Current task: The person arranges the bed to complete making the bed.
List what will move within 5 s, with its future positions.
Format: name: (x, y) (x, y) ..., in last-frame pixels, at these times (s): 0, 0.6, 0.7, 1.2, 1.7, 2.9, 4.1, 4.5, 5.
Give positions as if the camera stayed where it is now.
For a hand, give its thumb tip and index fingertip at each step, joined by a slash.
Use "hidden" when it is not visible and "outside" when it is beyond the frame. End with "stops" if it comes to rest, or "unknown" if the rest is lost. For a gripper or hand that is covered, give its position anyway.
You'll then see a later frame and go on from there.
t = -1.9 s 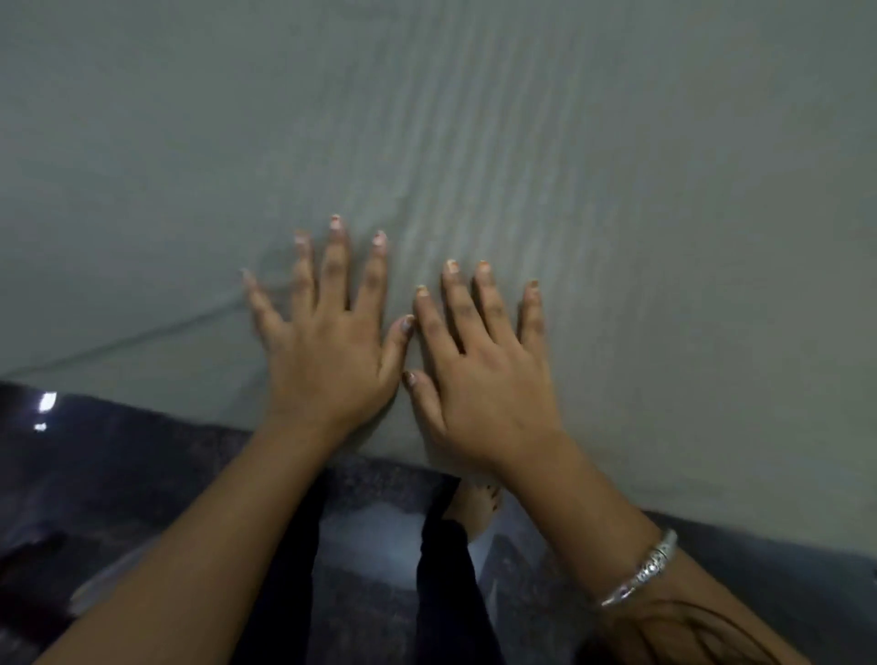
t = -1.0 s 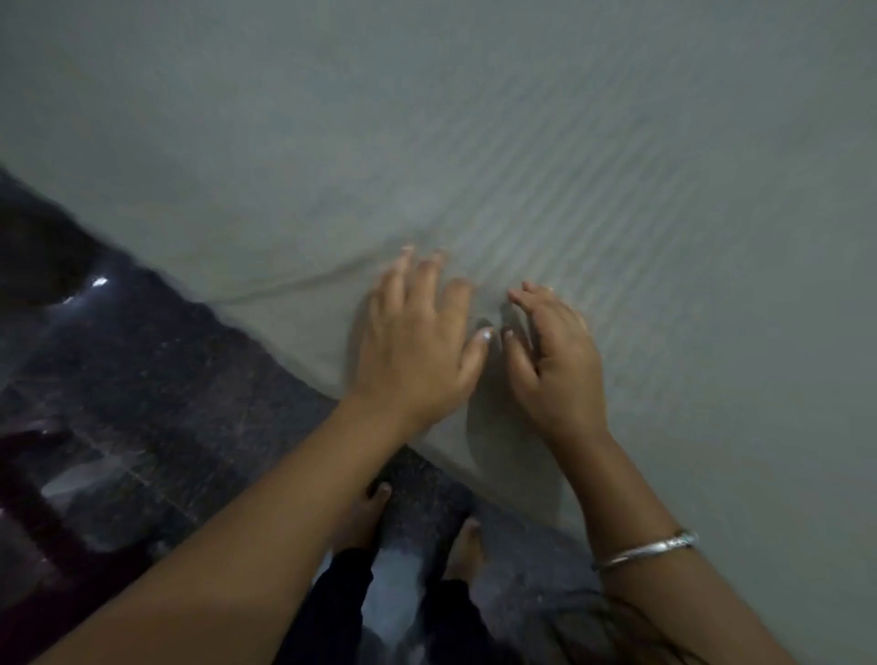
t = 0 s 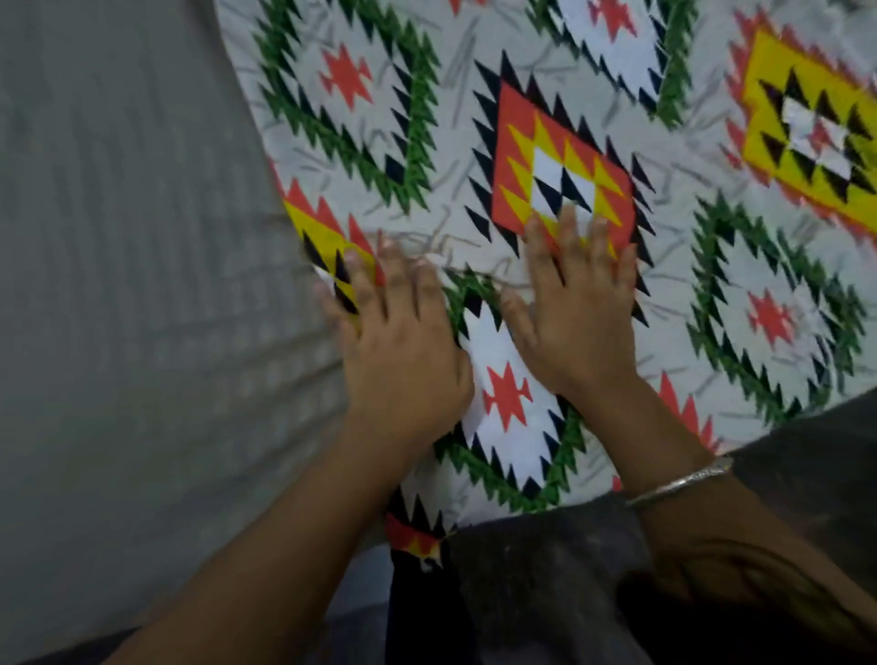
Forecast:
left hand: (451, 336)/(417, 262) (651, 355)/(623, 271) (711, 358)/(669, 264) (808, 295)/(781, 221) (649, 103)/(601, 28) outside outside (480, 34)/outside (488, 259)/(400, 201)
right hand: (504, 280)/(535, 214) (636, 319)/(652, 253) (693, 296)/(733, 239) (775, 267)/(782, 195) (732, 91)/(782, 16) outside outside (474, 27)/outside (452, 242)/(396, 165)

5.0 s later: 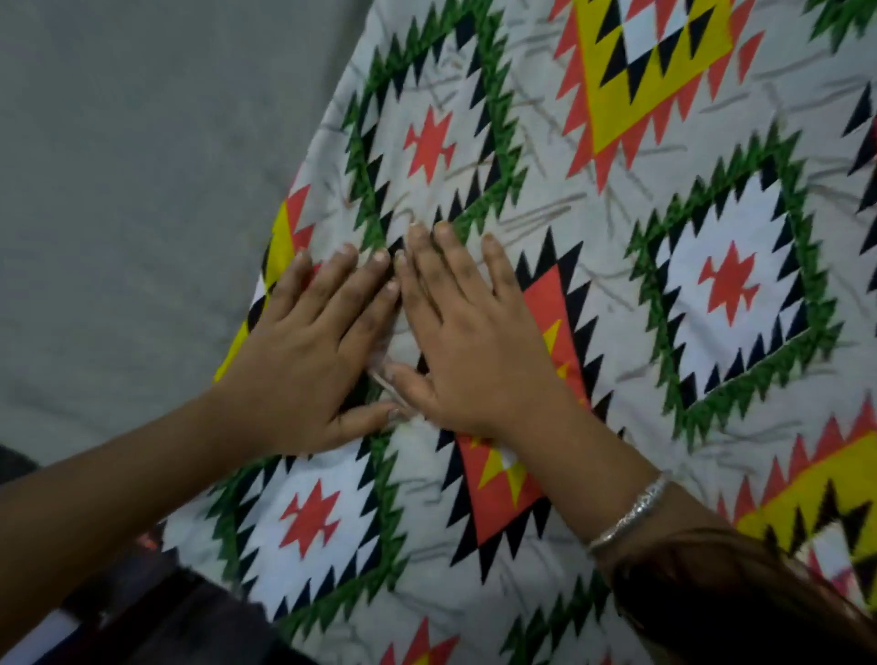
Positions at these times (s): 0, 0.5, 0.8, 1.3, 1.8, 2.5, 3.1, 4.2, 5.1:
left hand: (405, 392)/(389, 276) (285, 509)/(277, 449) (238, 521)/(236, 508) (210, 598)/(220, 501) unknown
right hand: (388, 350)/(411, 245) (263, 507)/(281, 401) (236, 547)/(258, 424) (204, 586)/(230, 461) unknown

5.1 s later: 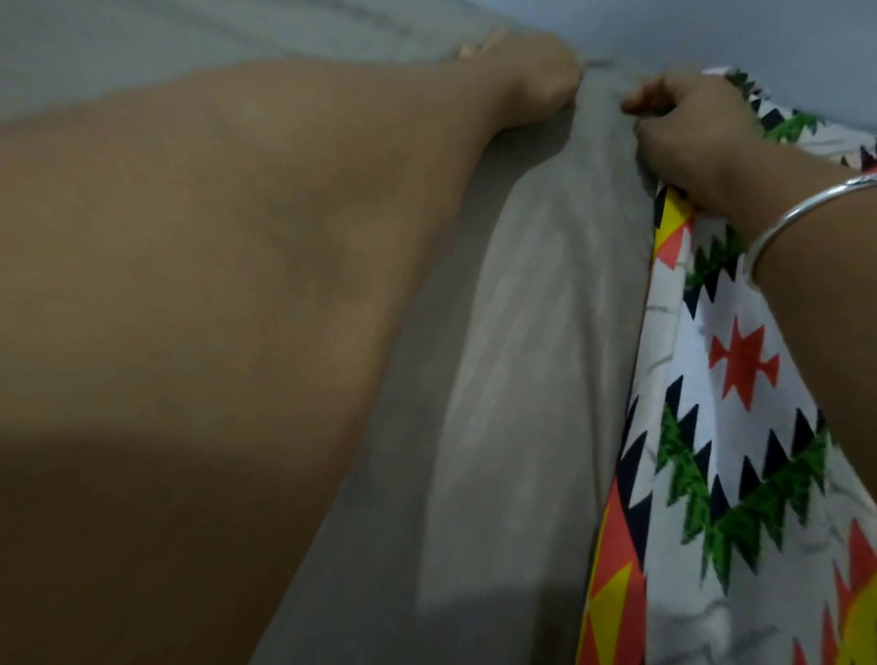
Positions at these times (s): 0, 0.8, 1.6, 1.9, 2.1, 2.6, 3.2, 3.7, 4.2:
left hand: (552, 82)/(545, 86) (568, 106)/(597, 49) (580, 95)/(580, 64) (550, 121)/(545, 97) (563, 129)/(556, 97) (549, 48)/(530, 56) (544, 64)/(540, 35) (549, 114)/(544, 47) (535, 111)/(544, 0)
right hand: (642, 126)/(621, 107) (590, 122)/(612, 95) (590, 98)/(612, 99) (596, 101)/(622, 55) (581, 132)/(605, 114) (604, 128)/(613, 109) (556, 124)/(609, 74) (551, 149)/(558, 55) (531, 138)/(588, 30)

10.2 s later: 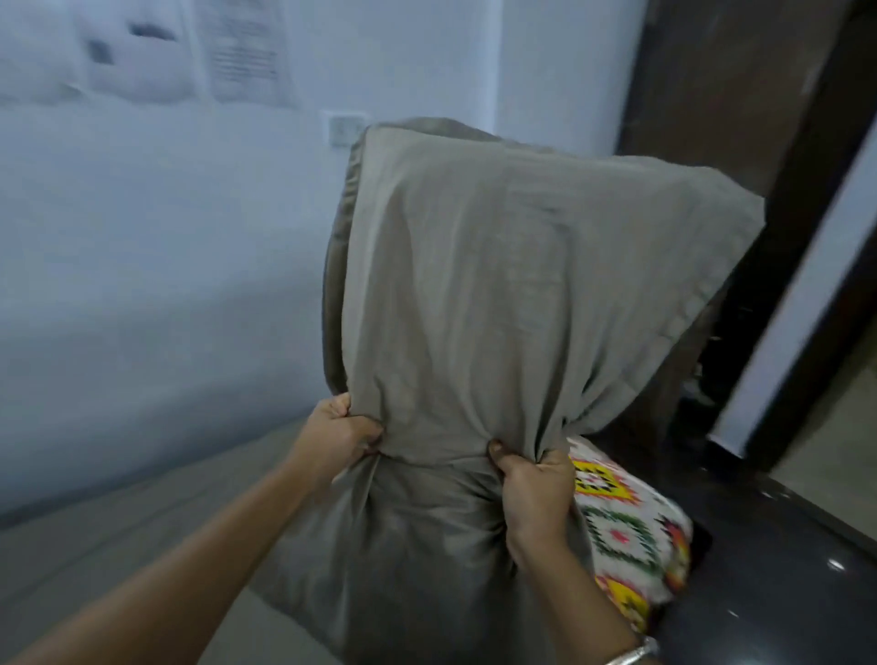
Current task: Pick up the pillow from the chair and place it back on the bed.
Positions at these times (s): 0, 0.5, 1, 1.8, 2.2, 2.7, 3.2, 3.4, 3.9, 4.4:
grey striped pillow: (459, 411) outside outside outside outside stops
left hand: (380, 438)/(396, 414) outside outside outside outside outside outside outside outside outside
right hand: (488, 443)/(510, 418) outside/(19, 413) outside outside outside outside outside outside outside outside

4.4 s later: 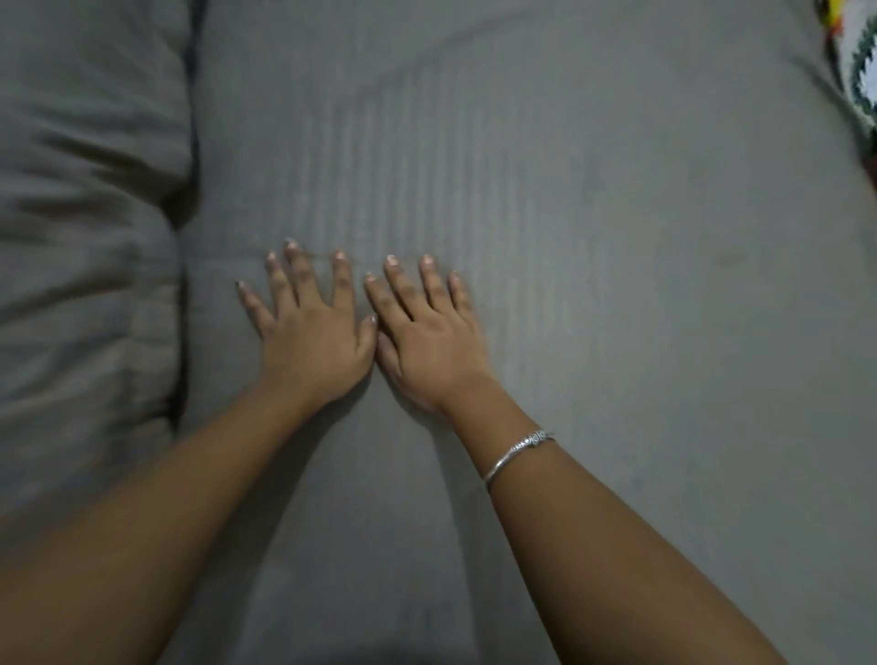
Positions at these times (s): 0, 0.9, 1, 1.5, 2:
left hand: (367, 314)/(333, 254) (819, 334)/(765, 273) (850, 335)/(791, 272) outside outside/(854, 521)
right hand: (372, 328)/(371, 279) (752, 312)/(779, 261) (745, 325)/(768, 267) (850, 453)/(850, 389) (861, 551)/outside

